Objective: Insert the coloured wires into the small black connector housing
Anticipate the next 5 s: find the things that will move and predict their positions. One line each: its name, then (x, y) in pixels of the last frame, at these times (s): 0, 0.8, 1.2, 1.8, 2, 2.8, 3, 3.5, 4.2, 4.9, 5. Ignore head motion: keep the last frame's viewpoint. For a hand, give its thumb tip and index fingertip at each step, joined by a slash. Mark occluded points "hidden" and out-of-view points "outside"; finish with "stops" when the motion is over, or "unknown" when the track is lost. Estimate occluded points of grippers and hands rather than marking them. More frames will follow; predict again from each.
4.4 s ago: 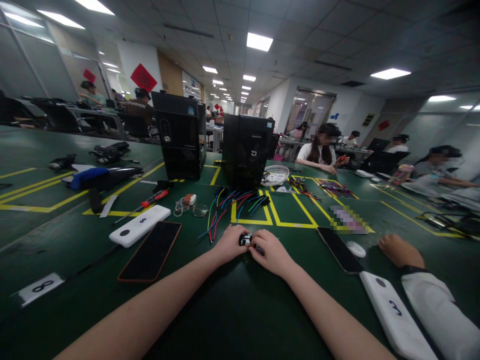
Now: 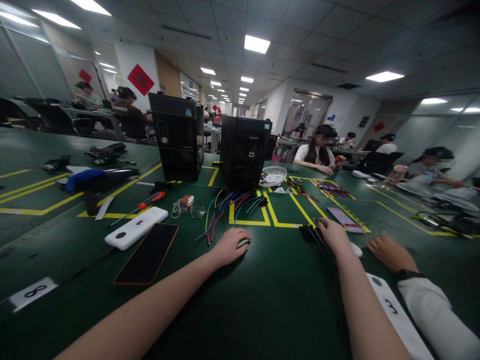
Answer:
black connector housing with coloured wires: (307, 232) (307, 232) (306, 231) (306, 232) (306, 232) (305, 231) (305, 232) (264, 236) (251, 240) (254, 244) (254, 244)
left hand: (248, 245)/(252, 240) (248, 245)/(252, 242) (247, 245)/(252, 242) (247, 246)/(251, 242) (248, 246)/(251, 243) (248, 246)/(251, 243) (248, 246)/(252, 242) (249, 245)/(249, 227) (248, 247)/(248, 237) stops
right hand: (319, 223)/(317, 220) (317, 233)/(312, 230) (315, 235)/(309, 231) (314, 224)/(312, 225) (318, 224)/(315, 223) (313, 226)/(310, 223) (313, 228)/(309, 225) (269, 237)/(264, 231) (255, 242)/(249, 241) (259, 235)/(255, 235) (261, 233)/(255, 231)

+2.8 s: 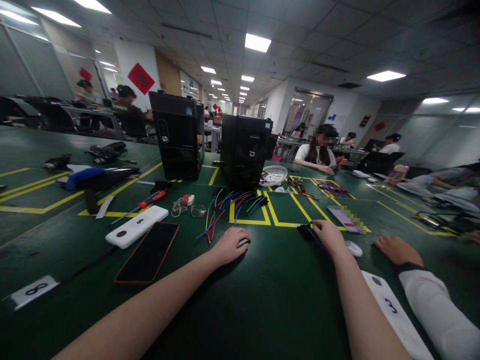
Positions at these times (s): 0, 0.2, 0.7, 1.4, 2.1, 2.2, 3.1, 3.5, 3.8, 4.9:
black connector housing with coloured wires: (305, 231) (305, 231) (264, 235) (251, 240) (254, 243) (254, 243) (251, 245) (246, 247) (252, 246) (254, 243)
left hand: (248, 245)/(251, 242) (248, 245)/(252, 242) (249, 245)/(250, 226) (248, 246)/(249, 236) (249, 249)/(250, 237) (250, 248)/(250, 236) (252, 255)/(253, 240) (248, 244)/(249, 234) stops
right hand: (313, 225)/(310, 223) (313, 228)/(309, 225) (269, 236)/(264, 230) (255, 242)/(249, 240) (260, 234)/(255, 234) (261, 232)/(255, 230) (257, 236)/(254, 238) (252, 262)/(245, 254) (262, 262)/(255, 256) (262, 240)/(257, 238)

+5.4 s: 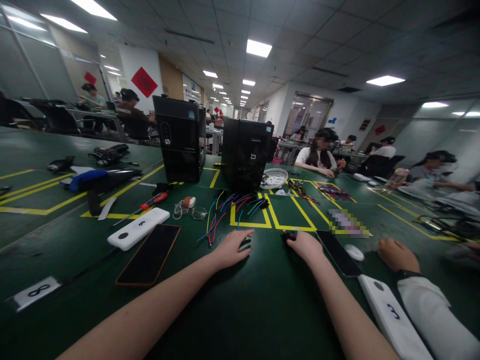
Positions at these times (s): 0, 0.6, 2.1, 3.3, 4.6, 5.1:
black connector housing with coloured wires: (289, 236) (306, 238) stops
left hand: (250, 250)/(255, 231) (250, 250)/(256, 231) (250, 249)/(256, 237) (250, 249)/(255, 241) (251, 249)/(255, 245) (250, 249)/(255, 246)
right hand: (288, 241)/(293, 242) (316, 228)/(318, 232) (318, 232)/(315, 231) (315, 244)/(312, 229) (318, 234)/(315, 234) (321, 239)/(319, 237)

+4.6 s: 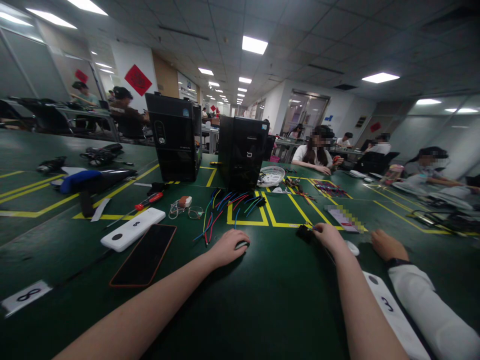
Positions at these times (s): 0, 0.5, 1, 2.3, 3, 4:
black connector housing with coloured wires: (305, 234) (305, 234) (305, 234) (299, 242) (289, 227) (278, 229)
right hand: (314, 231)/(312, 231) (317, 236)/(315, 233) (317, 233)/(316, 230) (317, 241)/(314, 238) (293, 233)/(296, 231) (277, 226)/(282, 231)

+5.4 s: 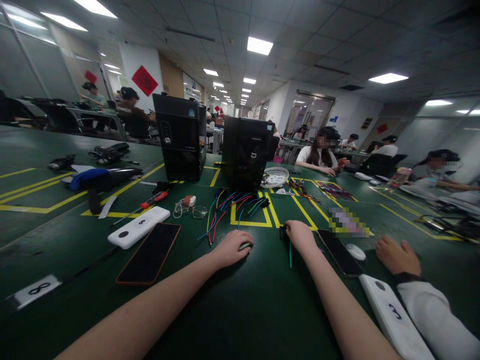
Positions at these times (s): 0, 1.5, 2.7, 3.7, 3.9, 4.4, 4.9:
black connector housing with coloured wires: (284, 233) (295, 235) (265, 235) (250, 243) stops
left hand: (250, 248)/(254, 245) (250, 249)/(255, 246) (250, 248)/(253, 230) (250, 250)/(252, 236) (249, 246)/(248, 234) (250, 252)/(247, 241) (249, 253)/(250, 243)
right hand: (288, 227)/(285, 226) (308, 234)/(301, 228) (269, 237)/(267, 233) (253, 248)/(249, 248) (253, 247)/(247, 245) (261, 237)/(255, 237) (250, 243)/(248, 242)

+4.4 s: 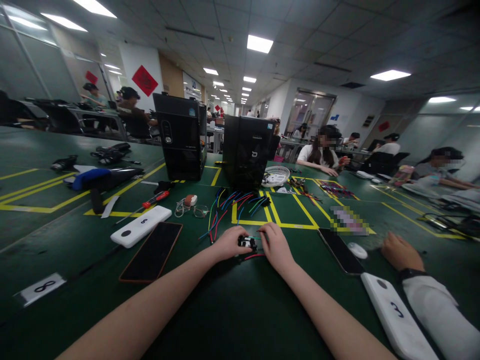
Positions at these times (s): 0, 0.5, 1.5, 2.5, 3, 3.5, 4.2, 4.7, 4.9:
black connector housing with coloured wires: (253, 244) (254, 243) (251, 247) (259, 244) (308, 234) (314, 237) stops
left hand: (251, 250)/(249, 239) (250, 251)/(251, 241) (250, 242)/(250, 230) (254, 252)/(257, 231) (250, 246)/(255, 234) (250, 246)/(255, 239) (250, 246)/(255, 241) unknown
right hand: (262, 235)/(256, 235) (251, 242)/(249, 241) (260, 261)/(251, 253) (255, 250)/(259, 240) (310, 234)/(314, 238) (324, 230)/(324, 228) (323, 233)/(319, 228) (320, 234)/(315, 233) (324, 232)/(319, 229)

